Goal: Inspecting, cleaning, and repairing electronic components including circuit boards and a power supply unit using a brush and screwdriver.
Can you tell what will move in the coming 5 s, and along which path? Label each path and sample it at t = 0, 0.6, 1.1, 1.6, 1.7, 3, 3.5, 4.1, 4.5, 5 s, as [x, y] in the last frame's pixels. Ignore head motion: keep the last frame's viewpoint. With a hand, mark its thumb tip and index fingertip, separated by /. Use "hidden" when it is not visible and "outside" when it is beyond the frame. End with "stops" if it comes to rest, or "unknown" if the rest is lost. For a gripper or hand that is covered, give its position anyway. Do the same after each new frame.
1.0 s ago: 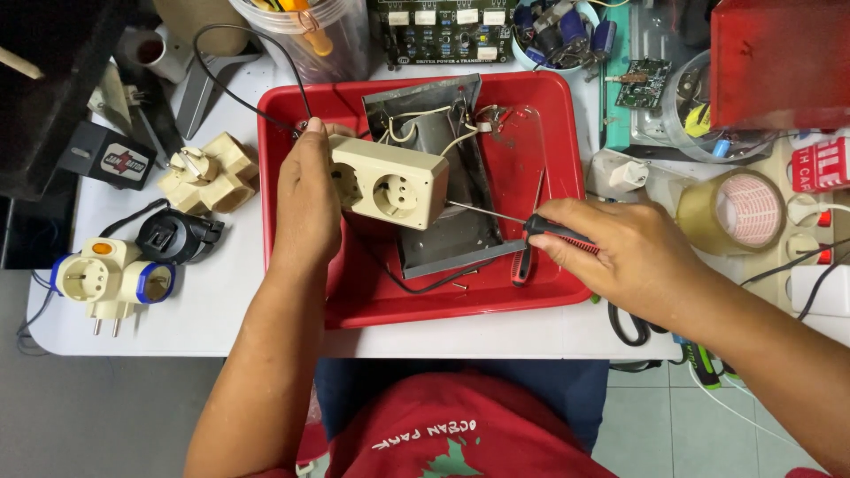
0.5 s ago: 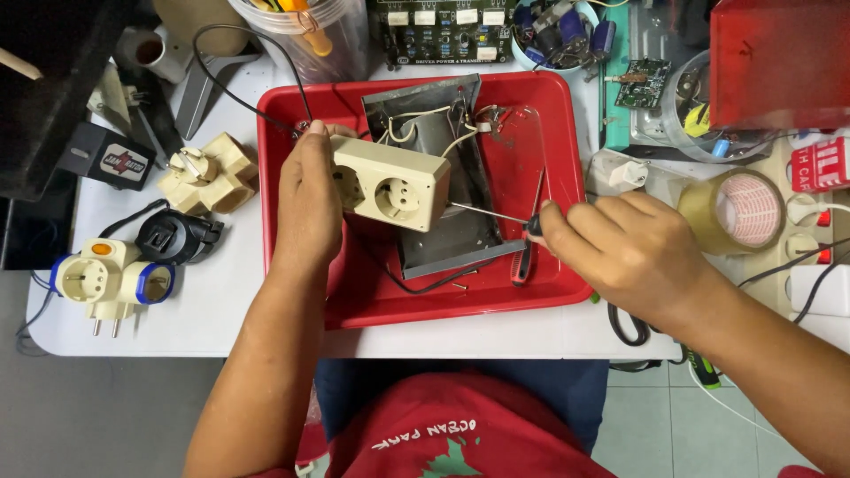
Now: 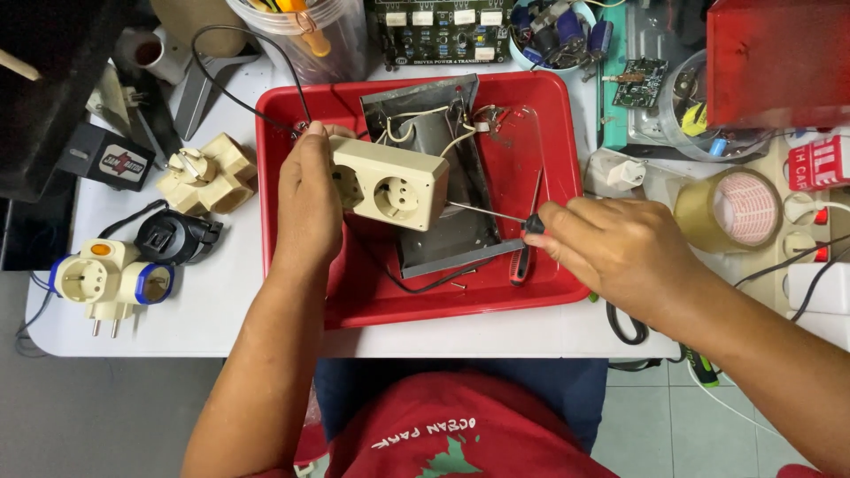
cream double socket box: [388, 185] [387, 184] [399, 186] [417, 196] [423, 198] [461, 212] [486, 208] [492, 191] [486, 198] [493, 200]
screwdriver with black and red handle: [534, 224] [534, 224] [575, 210] [574, 266] [576, 278] [545, 234] [558, 213] [576, 192] [565, 215] [573, 213]
left hand: [313, 127]/[355, 146] [314, 128]/[358, 147] [327, 123]/[368, 144] [341, 138]/[381, 149] [351, 151]/[384, 154] [430, 215]/[408, 193] [427, 223]/[443, 209] [426, 208]/[444, 182] [279, 217]/[249, 214] [292, 247]/[265, 235]
right hand: [531, 234]/[551, 226] [530, 237]/[547, 223] [584, 231]/[587, 205] [558, 248]/[536, 242] [556, 253]/[532, 241] [515, 222]/[509, 228] [533, 201]/[525, 207] [549, 184]/[544, 190] [540, 201]/[537, 211] [551, 198]/[551, 204]

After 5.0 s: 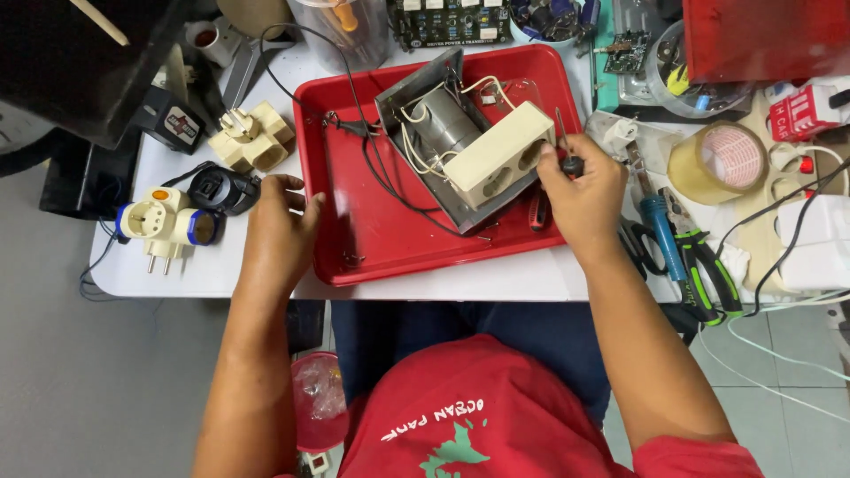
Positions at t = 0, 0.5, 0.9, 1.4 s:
screwdriver with black and red handle: [571, 162] [585, 166] [582, 168] [577, 137]
gray metal power supply chassis: [453, 138] [453, 138] [464, 147] [461, 161]
left hand: [322, 195]/[299, 188] [334, 219]/[310, 207] [399, 121]/[379, 107] [400, 159]/[380, 161]
right hand: [551, 150]/[551, 156] [560, 157]/[562, 160] [559, 155]/[560, 175] [558, 128]/[548, 130]

